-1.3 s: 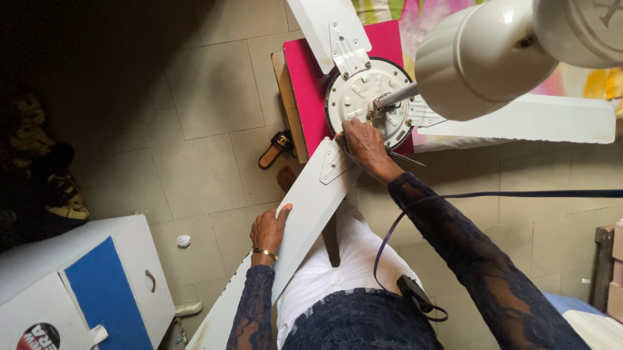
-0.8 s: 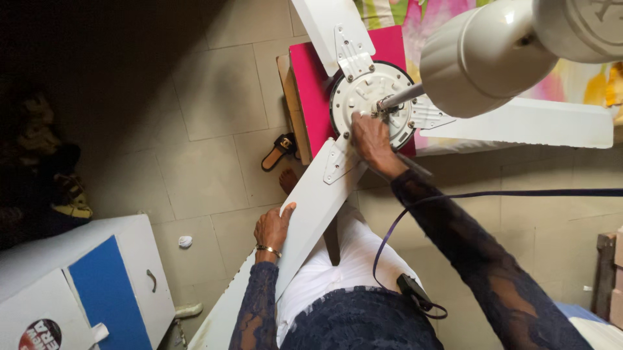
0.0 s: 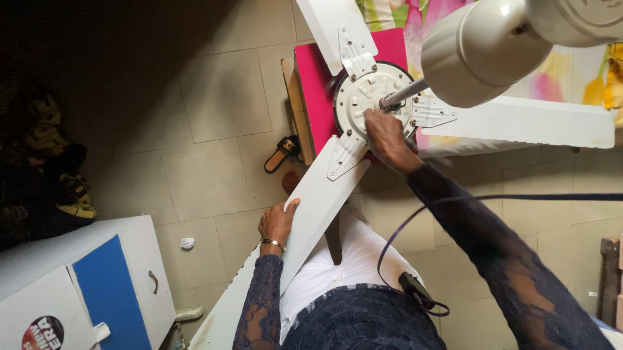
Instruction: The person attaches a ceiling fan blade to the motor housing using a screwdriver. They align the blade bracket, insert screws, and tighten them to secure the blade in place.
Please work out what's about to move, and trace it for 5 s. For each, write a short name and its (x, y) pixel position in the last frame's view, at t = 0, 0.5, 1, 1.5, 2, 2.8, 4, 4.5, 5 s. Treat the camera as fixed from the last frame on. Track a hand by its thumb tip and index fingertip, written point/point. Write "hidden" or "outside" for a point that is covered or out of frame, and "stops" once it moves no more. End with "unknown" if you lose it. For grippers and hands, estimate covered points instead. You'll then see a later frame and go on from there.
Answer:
right hand: (372, 122)/(373, 123) (384, 155)/(388, 151) (368, 146)/(372, 144) (368, 146)/(369, 143) (361, 145)/(372, 142) (369, 150)/(370, 139) (372, 150)/(372, 145) stops

